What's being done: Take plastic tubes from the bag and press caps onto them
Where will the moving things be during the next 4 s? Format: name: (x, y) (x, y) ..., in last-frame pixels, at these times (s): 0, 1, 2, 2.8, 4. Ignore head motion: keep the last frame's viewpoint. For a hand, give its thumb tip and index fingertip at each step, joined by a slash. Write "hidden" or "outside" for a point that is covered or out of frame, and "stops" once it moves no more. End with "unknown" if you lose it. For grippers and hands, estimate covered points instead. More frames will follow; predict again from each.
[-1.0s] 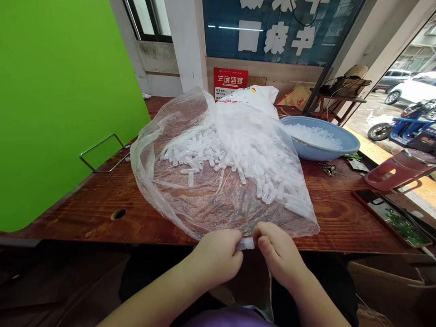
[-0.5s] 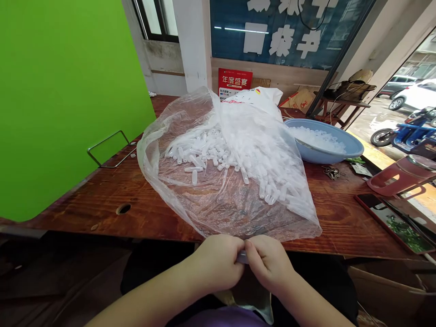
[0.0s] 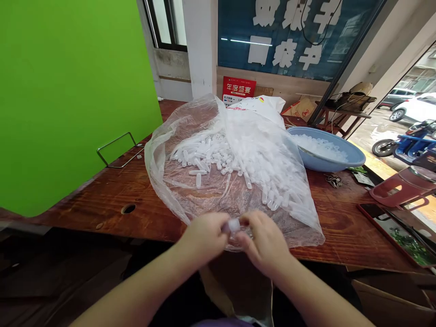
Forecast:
translucent plastic tube: (232, 226) hidden (229, 258) (238, 281) hidden
translucent plastic tube: (198, 181) hidden (252, 273) (257, 283) hidden
left hand: (225, 225)/(227, 228) (191, 188)/(193, 188) (249, 268)/(243, 284) (253, 282)/(252, 281) (243, 269)/(248, 273)
right hand: (237, 222)/(238, 224) (236, 186)/(232, 183) (260, 284)/(258, 275) (265, 267)/(263, 290) (241, 185)/(238, 185)

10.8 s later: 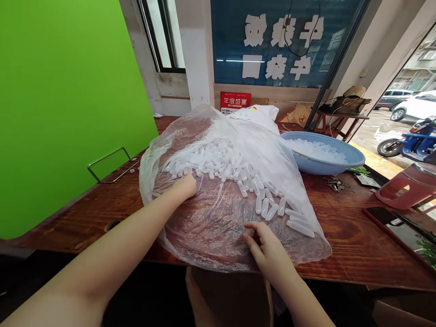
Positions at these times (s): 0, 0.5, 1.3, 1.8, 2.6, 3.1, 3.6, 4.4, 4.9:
pair of translucent plastic tubes: hidden (220, 267) (224, 296) (226, 297) (227, 313) (216, 310) (221, 292) (231, 295) (231, 297)
small white plastic cap: (234, 240) (232, 260) (239, 296) (237, 298) (237, 314) (223, 299) (222, 273) (236, 279) (235, 283)
small white plastic cap: hidden hidden hidden hidden hidden hidden (237, 298) (236, 311) (234, 311)
right hand: (247, 235)/(242, 229) (233, 269)/(224, 253) (232, 305)/(229, 289) (237, 291)/(240, 307) (228, 194)/(230, 197) (226, 185)/(229, 182) (235, 305)/(228, 293) (235, 318)/(233, 317) (230, 320)/outside

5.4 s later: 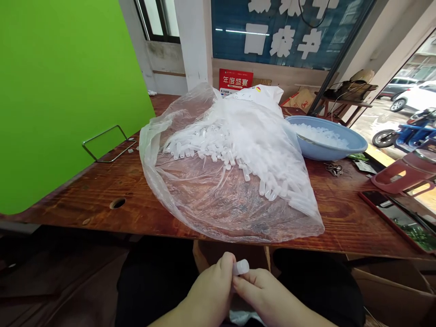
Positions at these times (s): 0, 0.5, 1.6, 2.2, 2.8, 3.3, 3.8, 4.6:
pair of translucent plastic tubes: hidden hidden hidden (238, 181) (224, 282) (230, 280) (234, 291) (246, 288)
small white plastic cap: hidden hidden hidden (261, 186) (253, 229) (245, 269) (249, 284) hidden
left hand: (232, 280)/(233, 280) (235, 282)/(234, 242) (232, 162)/(231, 160) (230, 180)/(240, 174) (242, 311)/(233, 308) (238, 283)/(240, 279) (243, 299)/(239, 293) (246, 289)/(243, 282)
right hand: (230, 278)/(230, 307) (245, 177)/(245, 176) (233, 170)/(230, 168) (260, 191)/(257, 183) (251, 308)/(233, 292) (244, 272)/(242, 278) (247, 292)/(255, 288) (254, 273)/(257, 289)

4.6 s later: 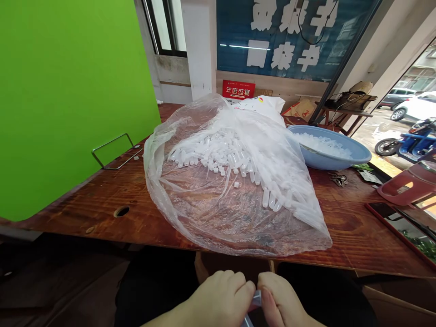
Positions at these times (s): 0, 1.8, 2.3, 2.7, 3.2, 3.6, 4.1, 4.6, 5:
bunch of translucent plastic tubes: hidden hidden (234, 169) (239, 223) (238, 231) (239, 235) (239, 237) (239, 239) (237, 228)
small white plastic cap: hidden hidden (250, 196) (253, 224) (252, 227) hidden hidden hidden (247, 219)
right hand: (260, 290)/(263, 309) (242, 208)/(237, 204) (250, 202)/(244, 192) (255, 227)/(246, 219) (253, 230)/(248, 228) (258, 232)/(246, 226) (250, 221)/(252, 233) (243, 214)/(247, 228) (233, 174)/(235, 171)

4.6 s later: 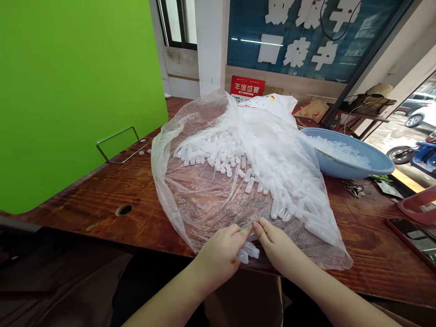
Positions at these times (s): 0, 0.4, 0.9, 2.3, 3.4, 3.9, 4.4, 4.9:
bunch of translucent plastic tubes: (247, 251) (245, 238) (246, 233) (245, 236) (244, 317) hidden hidden hidden
small white plastic cap: hidden hidden (261, 220) (252, 225) hidden hidden hidden hidden
left hand: (231, 254)/(251, 233) (237, 244)/(251, 228) (239, 240)/(251, 225) (236, 239)/(246, 221) outside/(259, 317) (269, 317)/(269, 315) (240, 177)/(240, 176) (253, 184)/(255, 171)
right hand: (253, 224)/(257, 239) (242, 176)/(244, 173) (257, 220)/(251, 213) (252, 230)/(253, 242) (285, 264)/(286, 277) (252, 187)/(249, 188) (251, 171)/(247, 168) (276, 229)/(270, 219)

